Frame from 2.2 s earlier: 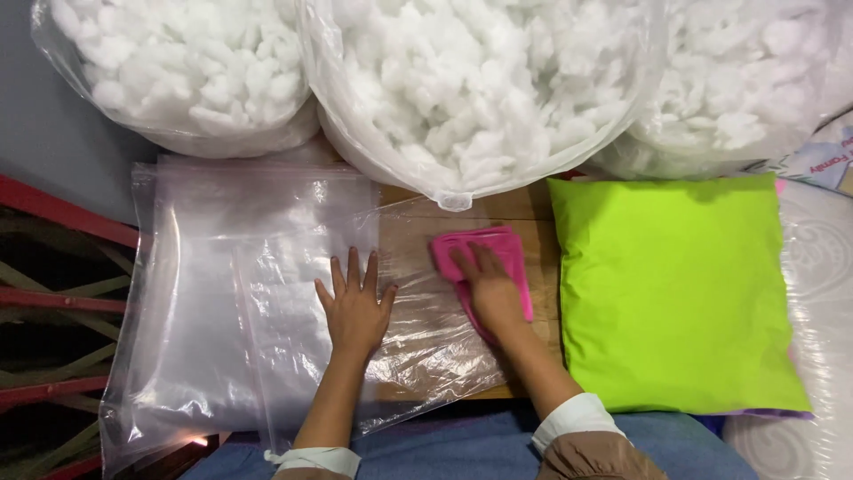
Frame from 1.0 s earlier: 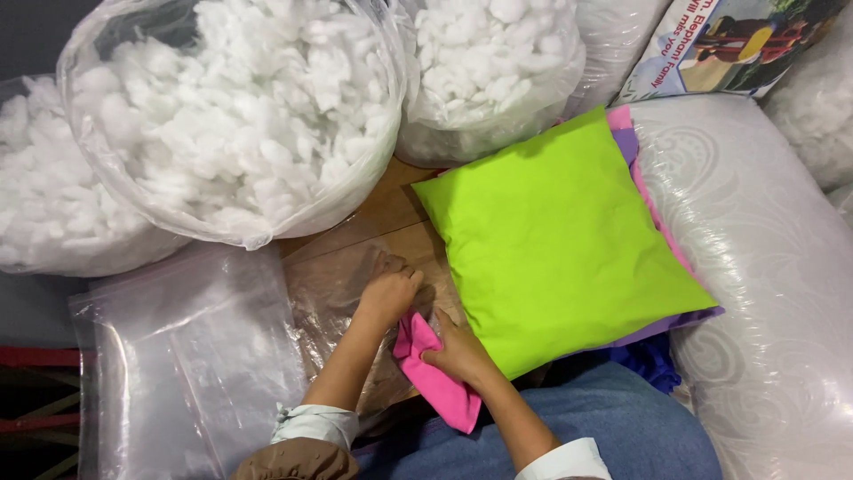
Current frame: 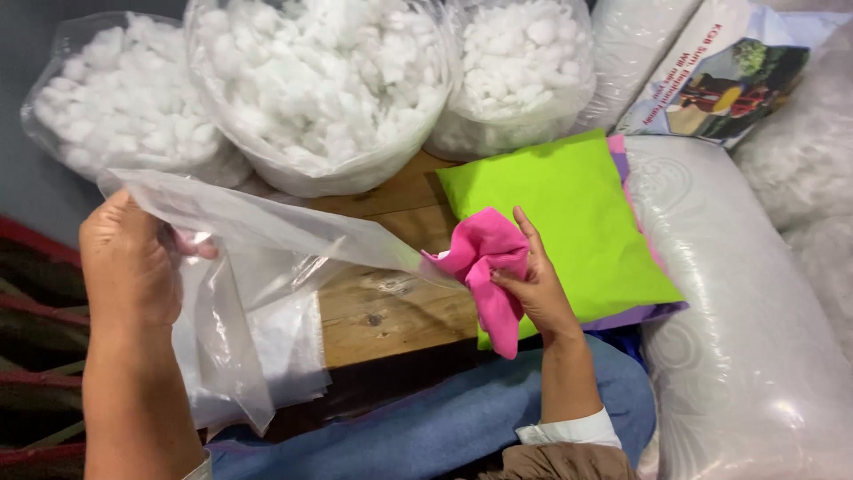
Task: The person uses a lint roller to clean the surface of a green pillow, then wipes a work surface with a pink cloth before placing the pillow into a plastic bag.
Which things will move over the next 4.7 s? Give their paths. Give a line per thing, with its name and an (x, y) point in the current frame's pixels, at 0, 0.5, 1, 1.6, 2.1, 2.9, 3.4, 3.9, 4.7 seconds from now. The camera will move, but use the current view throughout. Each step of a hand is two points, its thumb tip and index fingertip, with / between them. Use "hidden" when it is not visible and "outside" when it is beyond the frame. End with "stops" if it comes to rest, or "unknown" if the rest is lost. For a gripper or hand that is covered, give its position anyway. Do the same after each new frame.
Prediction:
pink cloth: (485, 267) (410, 279) (350, 298) (409, 249) (373, 248) (347, 323) (361, 292) (422, 284) (418, 290)
clear plastic bag: (253, 260) (229, 281) (234, 315) (256, 308) (270, 304) (281, 292) (269, 284) (263, 297) (264, 304)
left hand: (157, 178)/(180, 219) (145, 319)/(159, 325) (187, 346)/(160, 346) (232, 331)/(232, 318) (264, 324)/(241, 308) (297, 327)/(270, 312) (277, 318)/(249, 305) (270, 322)/(242, 312) (342, 310)/(323, 289)
right hand: (487, 273)/(516, 209) (412, 283)/(413, 270) (348, 284)/(361, 279) (409, 253)/(426, 232) (364, 288)/(355, 266) (335, 345)/(333, 324) (352, 296)/(363, 273) (408, 286)/(426, 257) (405, 296)/(418, 277)

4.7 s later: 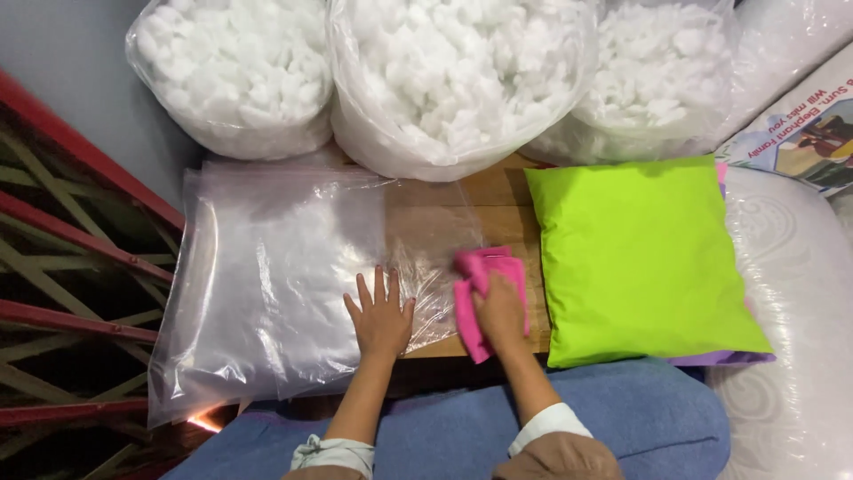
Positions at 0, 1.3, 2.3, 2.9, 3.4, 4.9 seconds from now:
pink cloth: (485, 291) (400, 233) (374, 231) (510, 194) (492, 208) (514, 214)
clear plastic bag: (333, 280) (357, 298) (341, 302) (341, 284) (331, 286) (337, 276)
left hand: (413, 300)/(393, 274) (335, 287)/(308, 269) (330, 258)/(311, 236) (381, 235)/(361, 210) (389, 252)/(365, 229) (408, 304)/(376, 278)
right hand: (472, 295)/(486, 276) (383, 255)/(382, 224) (366, 268)/(351, 255) (485, 215)/(483, 189) (482, 223)/(470, 192) (516, 242)/(503, 212)

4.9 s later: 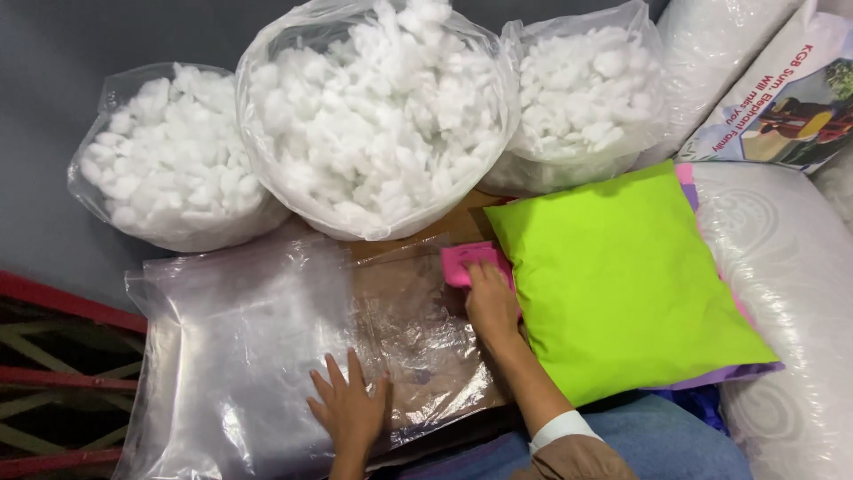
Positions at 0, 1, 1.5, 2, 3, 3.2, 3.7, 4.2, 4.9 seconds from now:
pink cloth: (473, 264) (484, 325) (480, 236) (476, 276) stops
clear plastic bag: (313, 353) (298, 356) (304, 364) (303, 383) (277, 354) stops
lime green pillow: (620, 285) (620, 285) (620, 285) (620, 285) (620, 285) (620, 285) (618, 277) (605, 275) (621, 257)
left hand: (383, 375)/(349, 351) (343, 343)/(304, 329) (450, 312)/(413, 292) (418, 372)/(416, 360) (464, 391)/(449, 350) (555, 351)/(522, 317) (593, 286)/(557, 255) (585, 282)/(548, 253) (596, 284)/(592, 280)
right hand: (481, 291)/(464, 263) (498, 327)/(478, 289) (464, 278)/(487, 229) (448, 312)/(441, 313) (497, 340)/(480, 302) (628, 283)/(633, 255) (666, 259)/(702, 239) (656, 254)/(675, 231) (651, 269)/(671, 214)

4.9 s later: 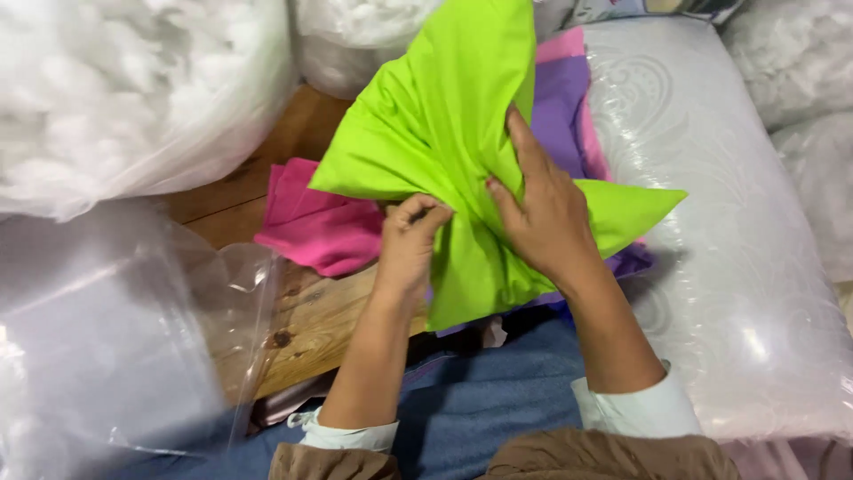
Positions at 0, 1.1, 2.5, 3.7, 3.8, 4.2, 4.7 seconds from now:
clear plastic bag: (120, 353) (102, 353) (90, 353) (66, 358) (69, 360) (76, 357) (28, 387)
lime green pillow: (467, 173) (329, 287) (246, 305) (269, 298) (286, 290) (276, 310) (261, 338)
left hand: (449, 207)/(444, 203) (237, 345)/(236, 342) (187, 359)/(177, 354) (199, 388)/(191, 380) (214, 387)/(212, 388) (244, 383)/(240, 381) (166, 333)/(108, 315)
right hand: (494, 187)/(511, 110) (411, 252)/(356, 240) (274, 304)/(191, 311) (214, 344)/(203, 349) (231, 338)/(196, 329) (251, 269)/(241, 245) (289, 267)/(266, 273)

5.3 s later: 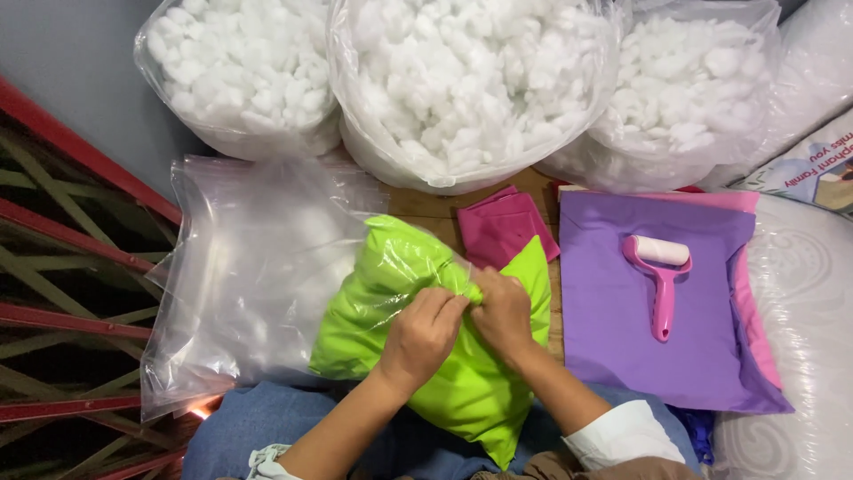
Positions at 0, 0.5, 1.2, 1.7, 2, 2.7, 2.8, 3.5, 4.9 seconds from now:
clear plastic bag: (300, 273) (294, 270) (278, 279) (278, 277) (273, 282) (348, 185) (344, 184) (361, 196) (295, 272)
lime green pillow: (440, 331) (453, 303) (434, 297) (428, 316) (429, 314) (436, 293) (441, 293) (466, 291) (442, 296)
left hand: (458, 301)/(465, 300) (394, 323)/(395, 315) (404, 346)/(413, 320) (417, 303)/(412, 290) (397, 274)/(392, 259) (490, 314)/(504, 307) (466, 307)/(481, 298) (391, 331)/(396, 305) (438, 292)/(414, 258)
right hand: (470, 297)/(470, 288) (435, 414)/(405, 348) (437, 358)/(412, 315) (467, 278)/(472, 256) (484, 286)/(466, 278) (515, 321)/(508, 321) (530, 317)/(509, 301) (454, 354)/(420, 327) (484, 313)/(474, 300)

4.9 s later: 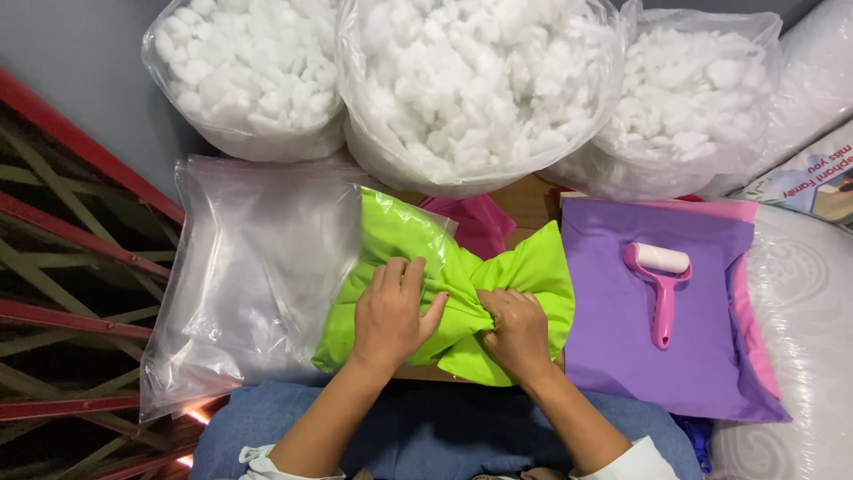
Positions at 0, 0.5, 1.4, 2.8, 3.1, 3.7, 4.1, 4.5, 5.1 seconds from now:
clear plastic bag: (300, 273) (326, 269) (291, 332) (294, 273) (291, 269) (313, 251) (331, 214) (329, 221) (300, 274)
lime green pillow: (446, 300) (421, 302) (428, 312) (445, 286) (436, 293) (410, 306) (434, 294) (438, 279) (411, 290)
left hand: (443, 296)/(420, 262) (490, 335)/(487, 342) (473, 366)/(476, 371) (436, 300)/(427, 290) (445, 284)/(433, 260) (481, 300)/(484, 309) (391, 302)/(400, 289) (384, 313)/(390, 314) (439, 341)/(427, 338)
right hand: (488, 317)/(478, 304) (483, 352)/(476, 341) (514, 339)/(505, 298) (489, 252)/(498, 229) (477, 262)/(475, 256) (491, 315)/(472, 297) (493, 284)/(521, 247) (457, 336)/(432, 299) (444, 364)/(427, 321)

